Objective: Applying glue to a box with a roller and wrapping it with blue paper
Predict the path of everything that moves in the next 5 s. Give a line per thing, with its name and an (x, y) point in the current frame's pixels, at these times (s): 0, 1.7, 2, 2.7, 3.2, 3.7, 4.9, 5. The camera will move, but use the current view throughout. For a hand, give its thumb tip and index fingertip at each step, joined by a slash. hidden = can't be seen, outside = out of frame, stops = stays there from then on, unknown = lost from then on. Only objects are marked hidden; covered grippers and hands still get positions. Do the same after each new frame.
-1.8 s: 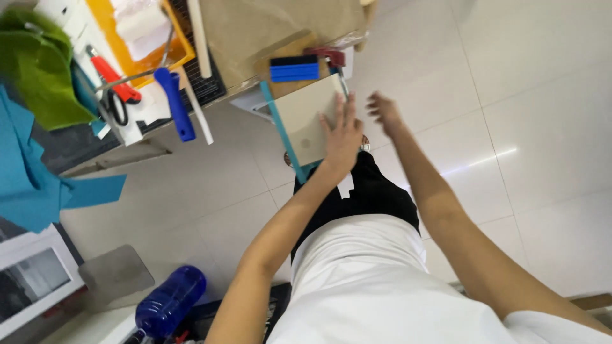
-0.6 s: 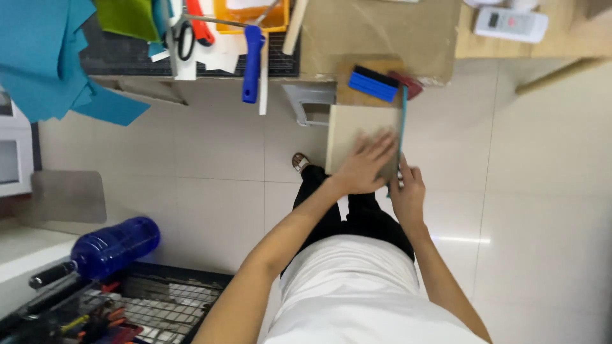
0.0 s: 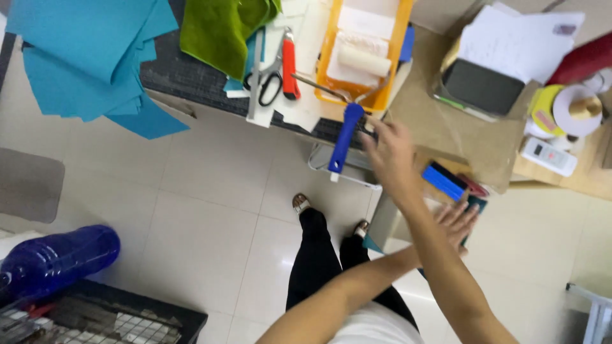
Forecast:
thin glue brush: (320, 87) hidden (344, 75) (525, 239) (528, 236) (499, 224) (475, 276) (504, 254)
left hand: (470, 251)/(481, 218) (20, 276)/(28, 238) (224, 295)/(236, 266) (451, 293)/(457, 254) (458, 265)/(479, 255) (454, 269)/(450, 241) (443, 264)/(445, 229) (444, 265)/(445, 230)
right hand: (370, 142)/(374, 121) (344, 48)/(348, 65) (344, 61)/(349, 77) (548, 245)/(534, 237) (532, 233)/(520, 229) (487, 218)/(492, 224) (465, 281)/(470, 281) (478, 256)/(481, 257)

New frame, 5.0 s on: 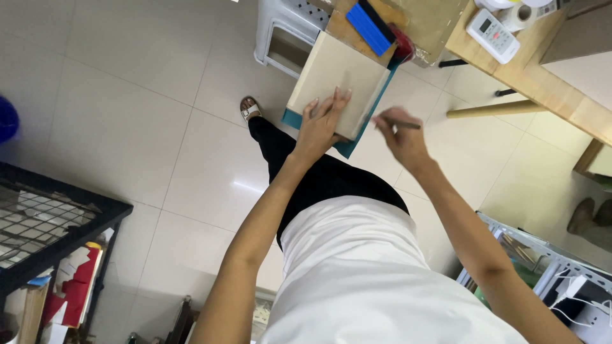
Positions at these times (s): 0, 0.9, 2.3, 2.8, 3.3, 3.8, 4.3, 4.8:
cardboard box with blue paper: (339, 91) (338, 91) (333, 92) (338, 99) (333, 98) (330, 99) (334, 97) (318, 98)
thin glue brush: (402, 123) (407, 71) outside stops
blue squeegee with black edge: (370, 27) (370, 27) (358, 27) (412, 103) (376, 101) (380, 92) (361, 164) (335, 134)
left hand: (344, 141)/(348, 91) (346, 141)/(346, 94) (307, 134)/(339, 114) (335, 130)/(365, 80) (330, 134)/(366, 78) (332, 132)/(368, 75) (346, 121)/(375, 69) (364, 114)/(364, 108)
right hand: (373, 120)/(377, 123) (387, 69)/(392, 75) (350, 20)/(353, 14) (419, 93)/(439, 85) (377, 93)/(391, 87) (384, 81)/(399, 66) (385, 144)/(378, 131) (360, 113)/(365, 113)

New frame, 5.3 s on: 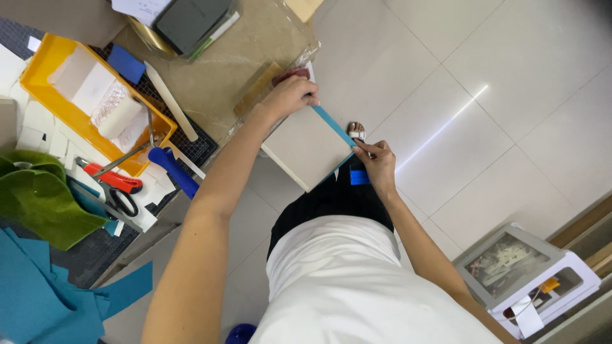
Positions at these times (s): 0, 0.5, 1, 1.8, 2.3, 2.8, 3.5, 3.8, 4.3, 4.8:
cardboard box with blue paper: (308, 148) (309, 149) (321, 165) (315, 157) (309, 152) (307, 148) stops
blue squeegee with black edge: (360, 175) (354, 183) (350, 162) (339, 151) (359, 115) (304, 93) (319, 102) (324, 110) (318, 111) (351, 149)
left hand: (318, 104)/(312, 103) (317, 105)/(310, 103) (336, 124)/(329, 122) (294, 117)/(295, 110) (331, 121)/(287, 122) (328, 125)/(287, 120) (359, 158)/(355, 170) (356, 142)/(359, 151) (356, 151)/(357, 151) (355, 150)/(357, 152)
right hand: (355, 148)/(357, 140) (356, 150)/(361, 153) (337, 131)/(341, 127) (325, 122)/(326, 117) (349, 116)/(354, 101) (303, 97)/(285, 89) (320, 105)/(305, 94) (323, 114)/(309, 102) (321, 110)/(306, 107) (353, 148)/(343, 150)

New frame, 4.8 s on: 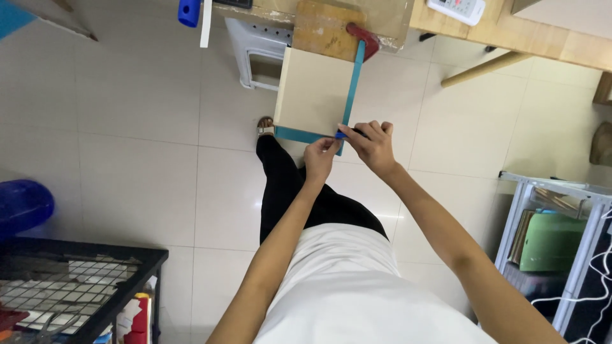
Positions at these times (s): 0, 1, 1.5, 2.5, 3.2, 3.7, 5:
blue squeegee with black edge: (344, 134) (341, 112) (335, 132) (343, 93) (349, 60) (356, 126) outside
left hand: (341, 140)/(340, 143) (341, 145)/(340, 145) (342, 143)/(339, 143) (340, 142)/(339, 143) (340, 142)/(338, 139) (265, 84)/(272, 96) outside
right hand: (345, 135)/(339, 127) (348, 114)/(340, 107) (343, 132)/(334, 127) (342, 100)/(342, 82) (350, 65)/(349, 49) (368, 95)/(364, 90) outside

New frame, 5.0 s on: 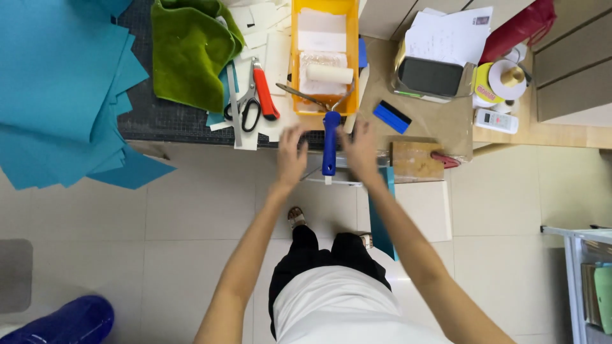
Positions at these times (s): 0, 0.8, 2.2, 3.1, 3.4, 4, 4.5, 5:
paint roller with blue handle: (332, 118) (333, 68) (340, 86) (441, 229) (445, 274) (434, 230) (436, 258) (453, 283)
left hand: (305, 142)/(307, 127) (313, 114)/(316, 113) (311, 112)/(313, 114) (380, 215)/(384, 184) (386, 216)/(389, 177) (381, 195)/(405, 167) stops
right hand: (337, 128)/(357, 114) (326, 88)/(326, 66) (340, 111)/(335, 93) (444, 252)/(445, 229) (448, 290)/(446, 271) (437, 244)/(438, 225) (438, 276)/(439, 251) (458, 301)/(458, 277)

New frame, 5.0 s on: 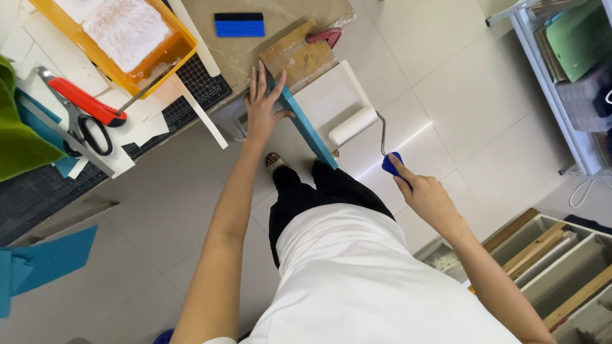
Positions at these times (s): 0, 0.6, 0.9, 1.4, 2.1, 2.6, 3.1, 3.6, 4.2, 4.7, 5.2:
cardboard box with blue paper: (330, 110) (334, 114) (337, 111) (336, 107) (340, 107) (340, 109) (339, 110) (335, 112) (332, 107) (332, 110) (347, 102)
paint roller with blue handle: (392, 161) (382, 110) (392, 110) (398, 151) (380, 175) (371, 174) (372, 177) (344, 124) (390, 173) (369, 106) (430, 160)
right hand: (399, 180)/(391, 155) (387, 130)/(382, 107) (392, 127)/(388, 104) (403, 171)/(400, 151) (383, 195)/(382, 173) (371, 196)/(372, 174) (372, 198)/(372, 176) (349, 144)/(341, 123) (394, 193)/(388, 175) (372, 126)/(367, 105) (438, 181)/(437, 152)

